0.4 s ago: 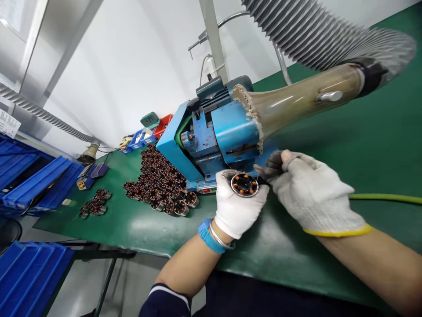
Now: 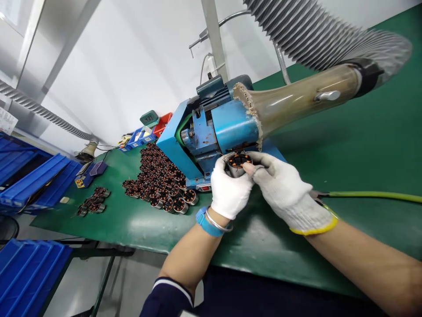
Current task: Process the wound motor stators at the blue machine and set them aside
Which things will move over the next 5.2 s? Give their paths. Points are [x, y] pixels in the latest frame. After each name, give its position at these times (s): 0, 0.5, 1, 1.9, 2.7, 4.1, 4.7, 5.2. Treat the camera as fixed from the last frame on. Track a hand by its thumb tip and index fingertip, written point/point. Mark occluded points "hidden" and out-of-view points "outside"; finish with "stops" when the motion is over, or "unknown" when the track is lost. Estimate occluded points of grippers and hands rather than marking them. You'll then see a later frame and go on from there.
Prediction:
copper-wound motor stator: [238, 164] [236, 160] [233, 160] [227, 176] [238, 163] [136, 228] hidden hidden
copper-wound motor stator: hidden hidden hidden hidden hidden hidden [126, 204] [209, 214]
left hand: [265, 166]/[238, 156] [256, 163]/[242, 156] [250, 161]/[238, 157] [228, 181]/[232, 166] [233, 167]/[251, 155] [144, 230]/[131, 225] [124, 196]/[123, 195] [217, 224]/[197, 203]

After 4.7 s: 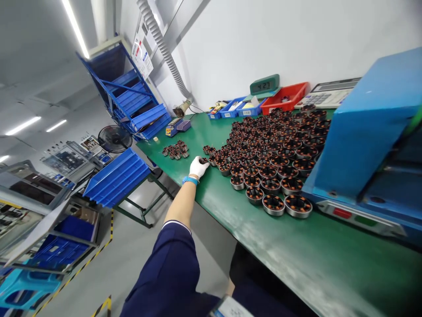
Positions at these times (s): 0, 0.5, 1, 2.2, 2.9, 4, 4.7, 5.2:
copper-wound motor stator: [203, 161] [361, 248] outside outside outside outside outside outside
left hand: [206, 154]/[203, 153] [386, 276]/[345, 220] unknown

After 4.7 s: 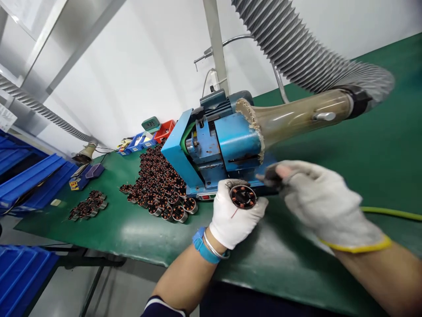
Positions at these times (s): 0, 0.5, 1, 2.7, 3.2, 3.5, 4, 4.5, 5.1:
copper-wound motor stator: [243, 197] [242, 177] [240, 171] hidden hidden hidden hidden hidden hidden
copper-wound motor stator: hidden hidden hidden [131, 202] [156, 213] [227, 186] [242, 171] [244, 175] [240, 192]
left hand: [266, 199]/[242, 186] [261, 179]/[236, 168] [260, 171]/[238, 165] [130, 196]/[128, 196] [171, 213]/[157, 205] [239, 199]/[221, 180] [269, 179]/[233, 168] [268, 184]/[232, 173] [251, 194]/[234, 179]
right hand: [272, 167]/[273, 172] [250, 174]/[245, 174] [256, 167]/[243, 167] unknown

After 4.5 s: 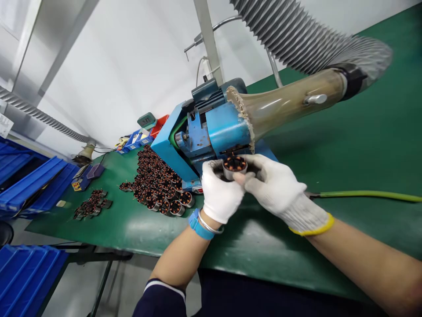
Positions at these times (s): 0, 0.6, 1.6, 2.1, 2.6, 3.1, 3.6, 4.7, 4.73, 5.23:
copper-wound motor stator: [235, 166] [232, 184] [226, 181] [234, 168] [233, 162] [239, 185] [231, 170] [234, 176] [234, 175] [235, 171]
left hand: [258, 174]/[223, 165] [243, 185]/[226, 172] [243, 182]/[221, 170] [256, 171]/[231, 161] [259, 162]/[229, 159] [261, 183]/[233, 177] [259, 169]/[228, 163] [252, 182]/[228, 165] [251, 182]/[228, 165] [256, 175]/[236, 164]
right hand: [232, 175]/[230, 161] [240, 176]/[240, 176] [264, 149]/[271, 159] [230, 174]/[229, 160] [235, 167]/[229, 156] [249, 163]/[254, 170] [235, 176]/[236, 162] [249, 165]/[251, 159] [243, 168]/[245, 160] [235, 168]/[235, 162]

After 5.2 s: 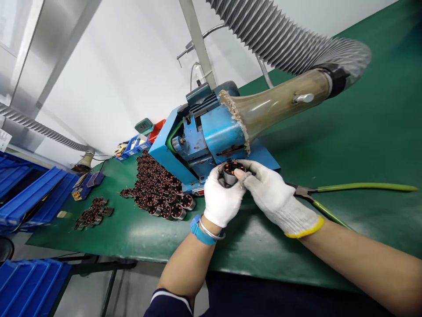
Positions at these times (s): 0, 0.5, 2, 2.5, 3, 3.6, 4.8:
copper-wound motor stator: hidden hidden [124, 198] [118, 208] [215, 201] [233, 162] [218, 178]
left hand: [253, 174]/[233, 164] [245, 170]/[228, 159] [128, 205]/[120, 204] [125, 199]/[122, 200] [229, 215]/[203, 190] [250, 165]/[238, 161] [238, 181]/[213, 166]

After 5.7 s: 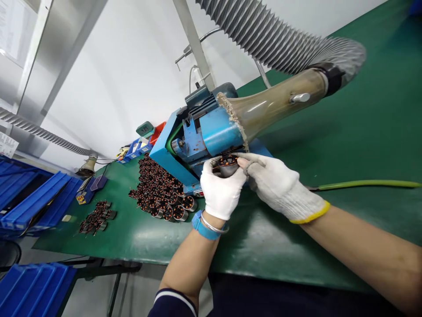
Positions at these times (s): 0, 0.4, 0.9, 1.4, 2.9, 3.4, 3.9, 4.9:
copper-wound motor stator: [228, 165] [230, 162] [235, 191] [234, 184] [154, 252] [140, 213] [146, 223] [146, 223]
copper-wound motor stator: hidden hidden hidden hidden hidden hidden [203, 231] [242, 192]
left hand: [248, 163]/[227, 159] [250, 162]/[229, 158] [260, 193]/[231, 186] [254, 187]/[230, 170] [163, 253]/[152, 243] [141, 204]/[139, 202] [205, 246]/[202, 238] [197, 182]/[197, 183]
right hand: [235, 161]/[232, 158] [238, 159]/[236, 156] [233, 186]/[234, 180] [239, 173]/[240, 166] unknown

